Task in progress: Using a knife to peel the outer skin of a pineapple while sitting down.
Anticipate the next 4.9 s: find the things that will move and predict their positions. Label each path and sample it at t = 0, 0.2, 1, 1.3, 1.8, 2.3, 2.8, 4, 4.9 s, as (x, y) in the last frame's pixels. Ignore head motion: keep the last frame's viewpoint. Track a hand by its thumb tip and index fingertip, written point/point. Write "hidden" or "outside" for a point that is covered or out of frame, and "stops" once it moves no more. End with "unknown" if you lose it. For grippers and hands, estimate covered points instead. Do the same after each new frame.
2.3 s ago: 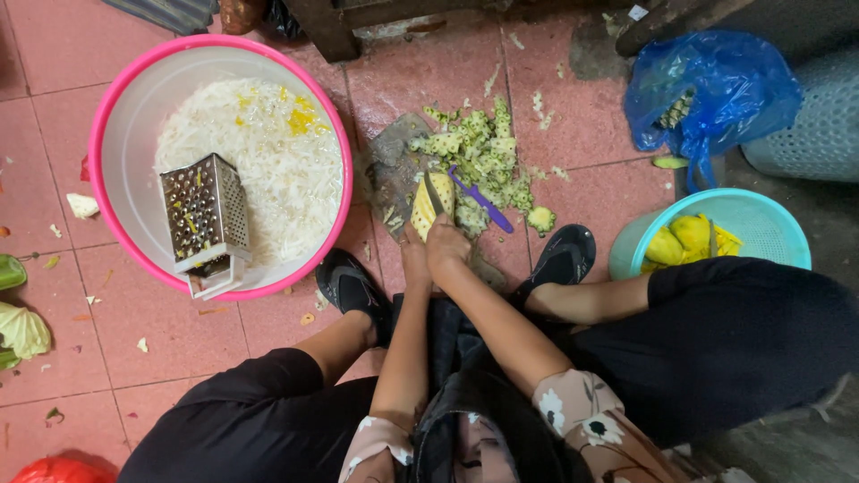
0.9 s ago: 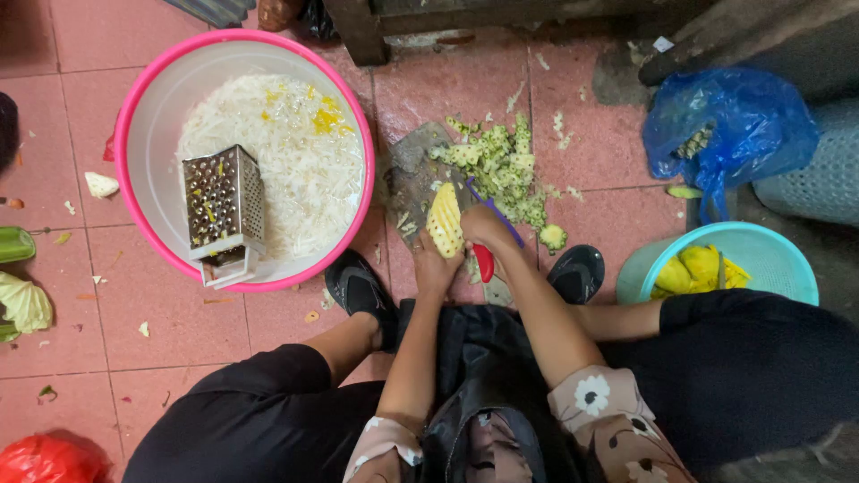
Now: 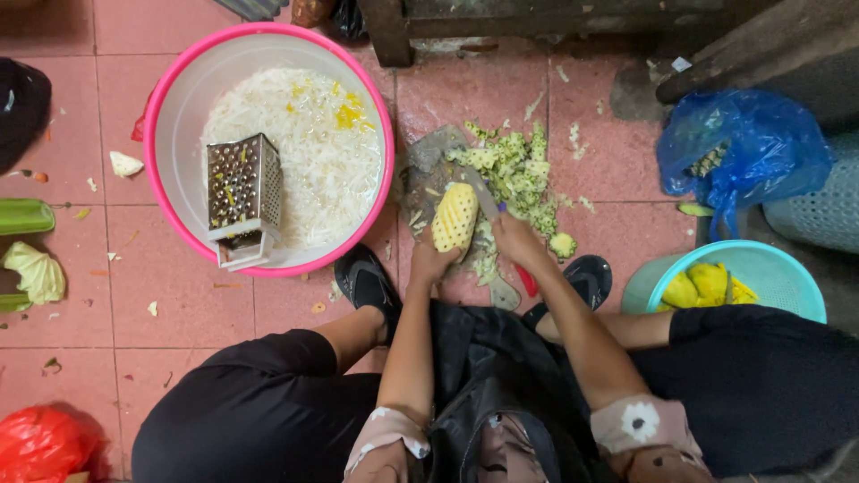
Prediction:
red-handled knife: (498, 227) (490, 244) (490, 246) (490, 247) (479, 233) (489, 234) (471, 239) (464, 213) (484, 256)
right hand: (490, 224)/(495, 231) (493, 242)/(496, 253) (487, 244)/(493, 252) (486, 243)/(492, 254) (472, 224)/(476, 233) (477, 219)/(483, 227) (476, 247)/(476, 248) (468, 208)/(469, 206) (487, 264)/(488, 262)

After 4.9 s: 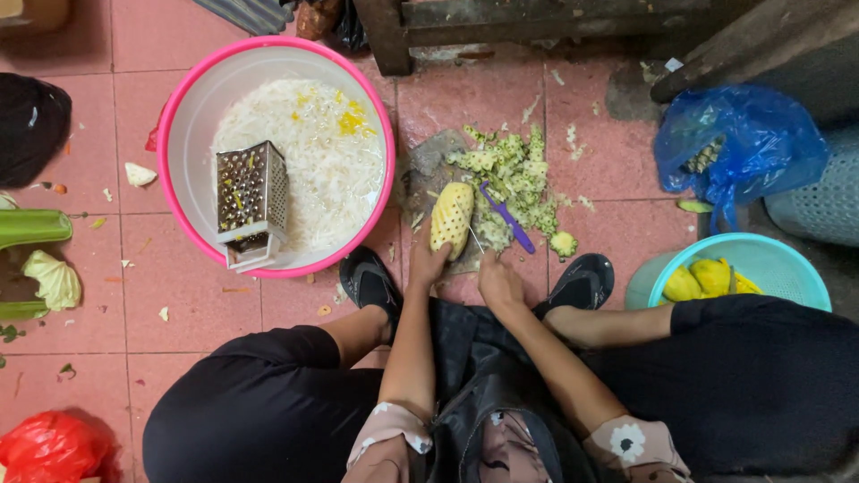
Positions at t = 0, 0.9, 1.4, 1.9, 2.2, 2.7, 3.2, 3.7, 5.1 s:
red-handled knife: (486, 258) (479, 262) (473, 253) (465, 242) (466, 241) (465, 257) (473, 254) (485, 264) (482, 260)
left hand: (452, 245)/(432, 217) (454, 242)/(433, 214) (453, 241)/(433, 215) (451, 238)/(432, 214) (450, 242)/(430, 216) (468, 252)/(442, 230) (463, 257)/(435, 232) (465, 261)/(438, 233) (462, 265)/(437, 237)
right hand: (489, 265)/(491, 264) (488, 269)/(484, 268) (476, 263)/(478, 255) (469, 247)/(467, 248) (468, 243)/(468, 244) (464, 257)/(469, 257) (459, 259)/(471, 252) (482, 264)/(489, 270) (474, 259)/(481, 271)

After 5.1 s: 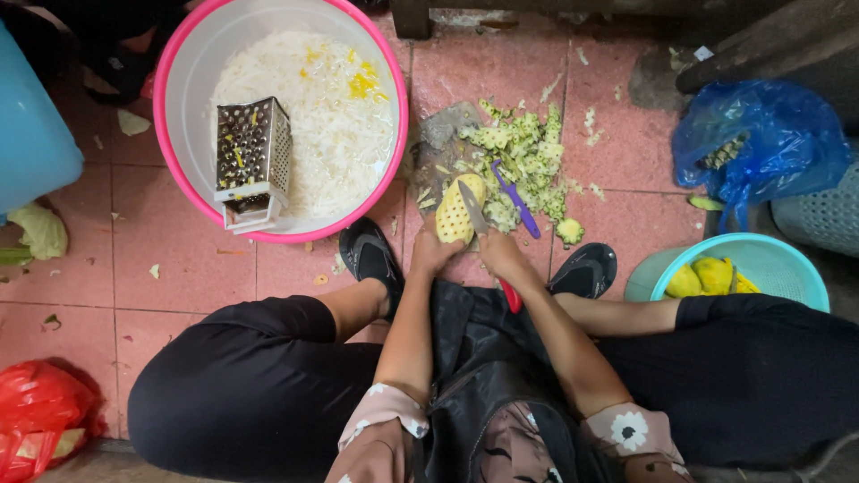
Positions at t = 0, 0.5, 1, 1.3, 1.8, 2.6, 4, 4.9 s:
red-handled knife: (486, 239) (478, 230) (494, 246) (490, 246) (486, 240) (485, 240) (474, 224) (485, 248)
right hand: (478, 237)/(484, 250) (462, 237)/(468, 246) (489, 246)/(498, 255) (487, 247)/(495, 253) (483, 240)/(493, 250) (484, 245)/(490, 244) (483, 223)/(486, 221) (494, 259)/(495, 265)

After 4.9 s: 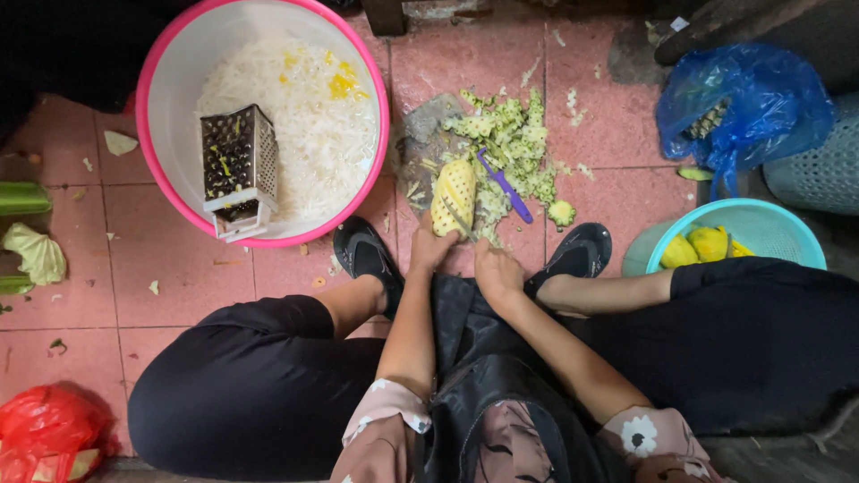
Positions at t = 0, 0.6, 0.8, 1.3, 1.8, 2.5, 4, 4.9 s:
red-handled knife: (476, 239) (467, 231) (465, 230) (469, 229) (460, 222) (483, 238) (470, 219) (491, 239)
right hand: (486, 249)/(488, 255) (474, 237)/(472, 240) (470, 233)/(467, 235) (473, 232)/(470, 229) (458, 226)/(462, 225) (483, 239)/(489, 249) (462, 213)/(468, 222) (487, 240)/(498, 246)

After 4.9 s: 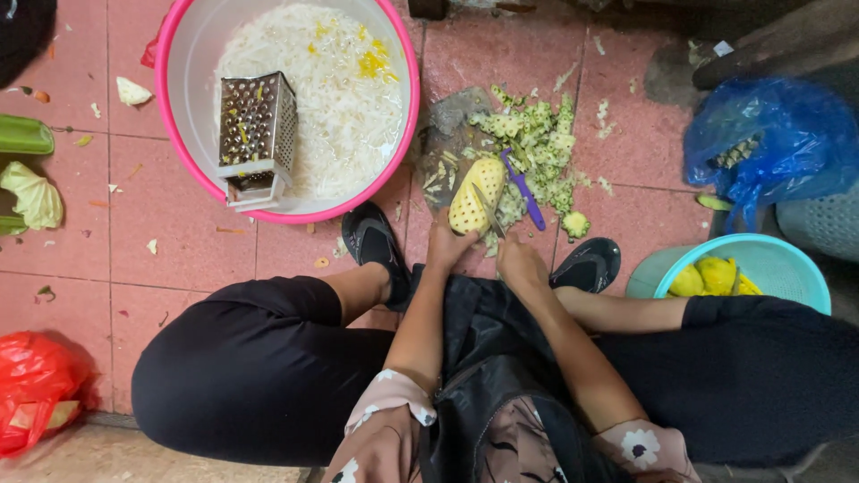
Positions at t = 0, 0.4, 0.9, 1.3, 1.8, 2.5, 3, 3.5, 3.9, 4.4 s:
peeled pineapple: (476, 196) (476, 197) (475, 194) (478, 195) (478, 193) (479, 194) (477, 193) (475, 193) (481, 184) (465, 174)
red-handled knife: (505, 240) (496, 236) (508, 242) (497, 258) (485, 246) (481, 240) (487, 241) (501, 243) (523, 218) (497, 188)
left hand: (478, 234)/(453, 209) (479, 233)/(451, 209) (474, 229)/(450, 207) (473, 229)/(453, 210) (471, 229)/(453, 214) (468, 228)/(452, 215) (469, 227)/(452, 213) (470, 227)/(450, 211) (492, 223)/(456, 192) (473, 210)/(441, 173)
right hand: (502, 241)/(511, 248) (493, 237)/(500, 248) (509, 250)/(519, 250) (501, 262)/(506, 270) (489, 254)/(491, 254) (485, 253)/(489, 247) (495, 248)/(494, 246) (499, 247)/(507, 251) (516, 216)/(523, 220) (494, 184)/(494, 193)

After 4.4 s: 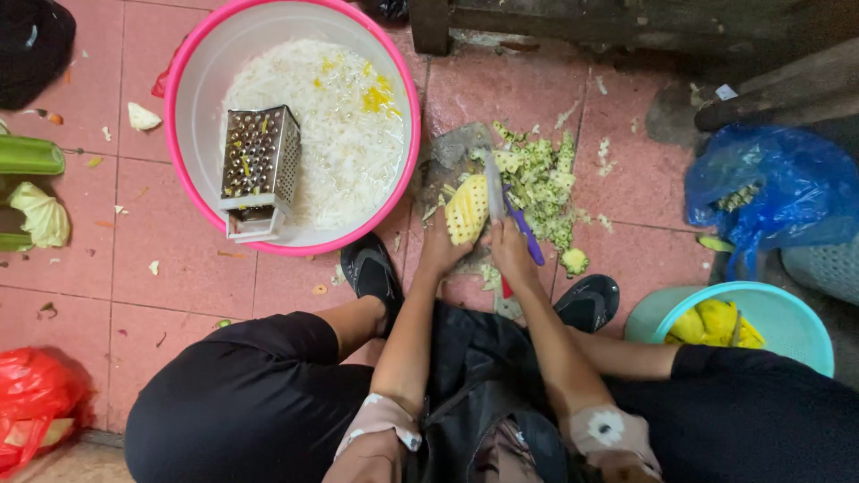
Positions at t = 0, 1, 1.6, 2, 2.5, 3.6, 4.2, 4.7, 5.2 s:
red-handled knife: (499, 225) (492, 257) (477, 239) (498, 248) (493, 259) (486, 247) (478, 267) (475, 262) (477, 254)
left hand: (475, 245)/(445, 207) (467, 245)/(449, 216) (458, 245)/(441, 222) (462, 244)/(445, 220) stops
right hand: (496, 221)/(496, 230) (491, 256)/(497, 269) (470, 230)/(468, 250) (492, 247)/(499, 258) (489, 261)/(497, 271) (481, 239)/(480, 261) (483, 275)/(487, 269) (482, 266)/(484, 267) (486, 260)/(486, 260)

